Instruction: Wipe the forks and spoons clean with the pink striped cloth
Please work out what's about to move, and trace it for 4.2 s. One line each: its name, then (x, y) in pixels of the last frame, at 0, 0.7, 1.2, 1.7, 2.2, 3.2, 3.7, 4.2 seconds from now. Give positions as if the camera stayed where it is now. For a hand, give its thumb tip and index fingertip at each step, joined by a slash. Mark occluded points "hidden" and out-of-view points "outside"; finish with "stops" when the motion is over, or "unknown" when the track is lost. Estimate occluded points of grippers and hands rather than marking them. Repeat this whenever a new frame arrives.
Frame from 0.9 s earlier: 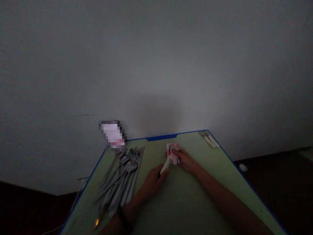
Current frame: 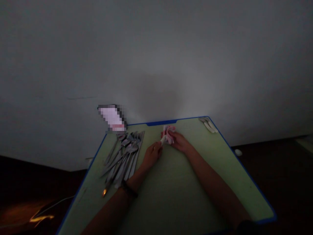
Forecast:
left hand: (162, 143)/(162, 152) (159, 142)/(163, 147) (158, 141)/(156, 140) (164, 144)/(166, 143) (165, 145)/(166, 144) (164, 143)/(167, 146) (164, 143)/(167, 143) (164, 142)/(166, 147)
right hand: (169, 132)/(166, 132) (177, 125)/(168, 128) (175, 128)/(171, 126) (174, 127)/(170, 128) unknown

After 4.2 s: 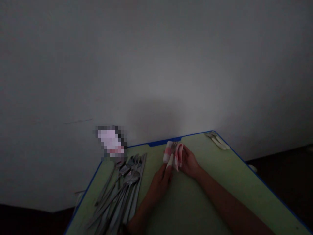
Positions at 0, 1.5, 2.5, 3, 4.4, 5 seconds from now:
pink striped cloth: (174, 155) (176, 156) (176, 154) (180, 150) (176, 153) (177, 153)
white-handled fork: (171, 159) (172, 163) (174, 164) (177, 161) (175, 164) (176, 166)
left hand: (171, 167)/(173, 173) (171, 169)/(174, 169) (174, 172)/(172, 182) (172, 170)/(174, 175) (175, 172)/(175, 181) (177, 175)/(172, 189)
right hand: (182, 146)/(174, 149) (176, 151)/(175, 151) (178, 147)/(175, 148) (184, 143)/(180, 143) (179, 147)/(175, 147) (179, 146)/(175, 147)

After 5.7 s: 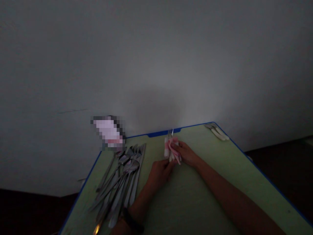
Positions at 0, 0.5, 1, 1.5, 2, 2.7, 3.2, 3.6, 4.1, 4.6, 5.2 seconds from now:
pink striped cloth: (173, 149) (176, 159) (187, 154) (182, 163) (191, 156) (173, 176) stops
white-handled fork: (171, 149) (168, 158) (168, 155) (169, 159) (163, 151) (174, 157) (208, 135) (211, 134) stops
pile of steel cutlery: (119, 180) (119, 180) (119, 180) (119, 180) (119, 180) (119, 180) (119, 180) (119, 180) (119, 180) (119, 180) (129, 179)
left hand: (175, 161)/(171, 175) (162, 153)/(162, 160) (162, 156)/(163, 165) (166, 156)/(170, 163) (154, 150)/(158, 159) (165, 155)/(167, 159) (178, 165)/(178, 162) (179, 165)/(179, 165) (178, 164)/(179, 166) (139, 172)/(135, 153) (144, 170)/(145, 156)
right hand: (172, 145)/(169, 146) (170, 160)/(169, 160) (184, 156)/(181, 156) (177, 165)/(182, 166) (187, 160)/(189, 159) (178, 158)/(177, 162) (205, 136)/(207, 138) (207, 135)/(211, 135) (203, 134)/(205, 134) (165, 156)/(169, 159) (165, 155)/(169, 158)

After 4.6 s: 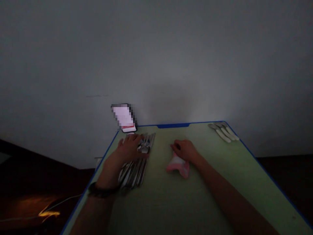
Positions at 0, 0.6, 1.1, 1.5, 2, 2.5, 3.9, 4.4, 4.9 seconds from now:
pink striped cloth: (179, 166) (179, 166) (179, 166) (179, 166) (179, 166) (179, 166) (183, 167) (197, 139) (192, 138)
steel spoon: hidden hidden hidden hidden hidden hidden (152, 140) (168, 150) (167, 153)
pile of steel cutlery: (135, 162) (141, 160) (139, 160) (140, 156) (141, 156) (142, 156) stops
left hand: (148, 156)/(145, 140) (152, 156)/(154, 144) (148, 155)/(153, 138) (151, 150)/(156, 135) (149, 143)/(151, 137) (146, 146)/(143, 142) (155, 137)/(159, 137) (172, 141)/(174, 142) (175, 144)/(175, 149)
right hand: (172, 146)/(176, 149) (173, 145)/(176, 148) (173, 145)/(176, 148) (173, 144)/(176, 148) (173, 144)/(176, 148) (173, 144)/(176, 148) (177, 161)/(178, 154) (196, 130)/(195, 127) (194, 124)/(192, 128)

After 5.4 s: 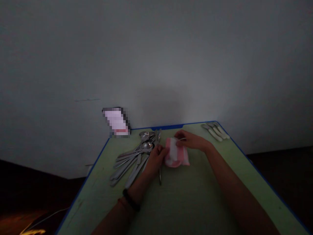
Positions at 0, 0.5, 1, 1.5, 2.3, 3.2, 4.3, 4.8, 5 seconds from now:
pink striped cloth: (177, 153) (186, 128) (173, 136) (171, 139) (173, 138) (174, 136) (177, 134) (175, 135) (179, 133)
steel spoon: (159, 155) (163, 154) (163, 154) (164, 156) (170, 147) (172, 149) (168, 146) (170, 149) (170, 149)
left hand: (169, 148)/(162, 153) (167, 148)/(170, 148) (168, 148)/(171, 151) (171, 151)/(173, 158) (172, 152)/(175, 156) (172, 154)/(176, 157) (167, 151)/(167, 153) (169, 154)/(170, 155) (169, 154)/(171, 156)
right hand: (177, 144)/(175, 139) (184, 129)/(183, 127) (182, 131)/(173, 132) (172, 139)/(171, 134) (178, 133)/(175, 132) (178, 133)/(178, 132) (179, 133)/(179, 132) (178, 135)/(180, 133) (181, 131)/(182, 132)

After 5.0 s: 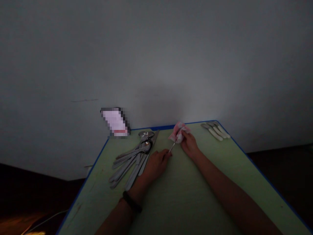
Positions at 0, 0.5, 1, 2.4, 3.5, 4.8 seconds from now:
pink striped cloth: (179, 133) (174, 138) (175, 135) (179, 133) (178, 136) (180, 134)
right hand: (181, 131)/(182, 131) (174, 137)/(174, 136) (180, 133)/(179, 132) (180, 131)/(180, 130) (180, 132)/(177, 132) (181, 130)/(180, 129)

